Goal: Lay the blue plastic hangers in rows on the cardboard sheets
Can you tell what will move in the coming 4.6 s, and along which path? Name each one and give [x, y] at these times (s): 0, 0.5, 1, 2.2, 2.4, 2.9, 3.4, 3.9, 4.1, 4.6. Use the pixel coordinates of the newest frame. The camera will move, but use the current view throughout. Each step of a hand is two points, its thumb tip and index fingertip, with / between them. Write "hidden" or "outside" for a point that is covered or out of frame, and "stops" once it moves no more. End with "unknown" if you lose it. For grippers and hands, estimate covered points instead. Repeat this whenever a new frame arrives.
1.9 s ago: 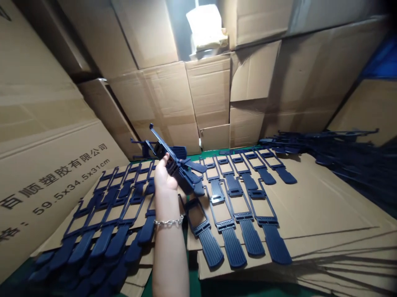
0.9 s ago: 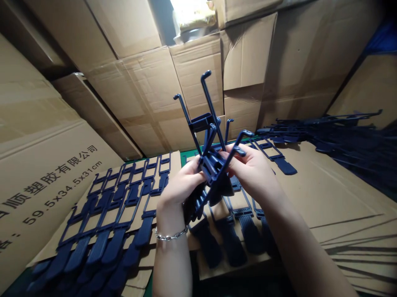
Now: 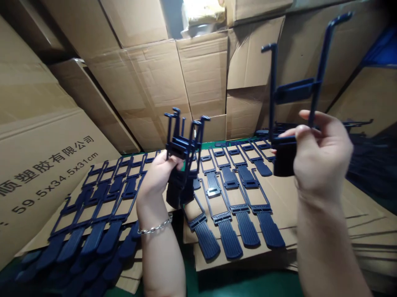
bunch of blue plastic hangers: [183, 161] [161, 147] [166, 153] [197, 169] [206, 166] [209, 170] [129, 146] [89, 201] [92, 266] [124, 277]
blue plastic hanger: [297, 111] [302, 204] [315, 205] [299, 209] stops
blue plastic hanger: hidden hidden hidden hidden hidden [206, 183] [345, 196] [310, 191] [311, 191] [307, 188]
left hand: [180, 158]/[178, 164] [161, 142]/[163, 146] [165, 143]/[165, 148] [196, 163]/[188, 174] [206, 161]/[198, 172] [212, 157]/[209, 169] [140, 142]/[142, 150] [63, 139]/[83, 143] [107, 204]/[116, 206] [140, 230]/[159, 222]
right hand: [299, 128]/[300, 113] [299, 190]/[299, 186] [311, 192]/[313, 195] [239, 195]/[233, 176] [209, 196]/[213, 169] [232, 178]/[227, 185] [329, 182]/[331, 182] [304, 190]/[304, 193] [305, 189]/[305, 196] [296, 184]/[301, 189]

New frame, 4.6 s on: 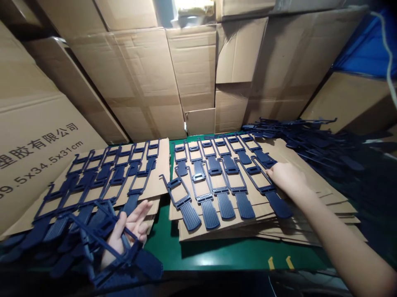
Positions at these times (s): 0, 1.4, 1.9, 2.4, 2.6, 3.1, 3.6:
bunch of blue plastic hangers: [112, 247] [140, 230] [128, 240] [117, 249] stops
blue plastic hanger: [273, 171] [280, 182] stops
cardboard sheet with rows of hangers: [239, 181] [238, 184] [235, 187] [224, 190] [223, 191] [224, 191] [227, 191]
left hand: [127, 210]/[145, 203] [157, 194]/[171, 193] [149, 204]/[166, 202] [142, 212]/[157, 207] stops
right hand: [268, 170]/[273, 175] [293, 159]/[293, 159] [286, 167]/[287, 171] [273, 163]/[279, 165] [260, 150]/[255, 142] [270, 142]/[266, 144] [280, 141]/[277, 142]

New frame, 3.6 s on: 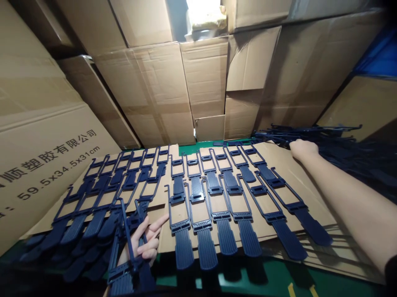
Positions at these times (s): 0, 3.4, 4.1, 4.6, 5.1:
bunch of blue plastic hangers: [129, 256] outside [183, 164] [179, 162] [187, 163]
cardboard sheet with rows of hangers: [239, 202] [120, 189] [114, 186] stops
left hand: [151, 220]/[165, 217] outside/[29, 216] [193, 135]/[207, 138] [185, 134]/[197, 135] [193, 136]/[202, 137]
right hand: [296, 149]/[292, 149] [175, 156]/[177, 159] [266, 147]/[264, 152] unknown

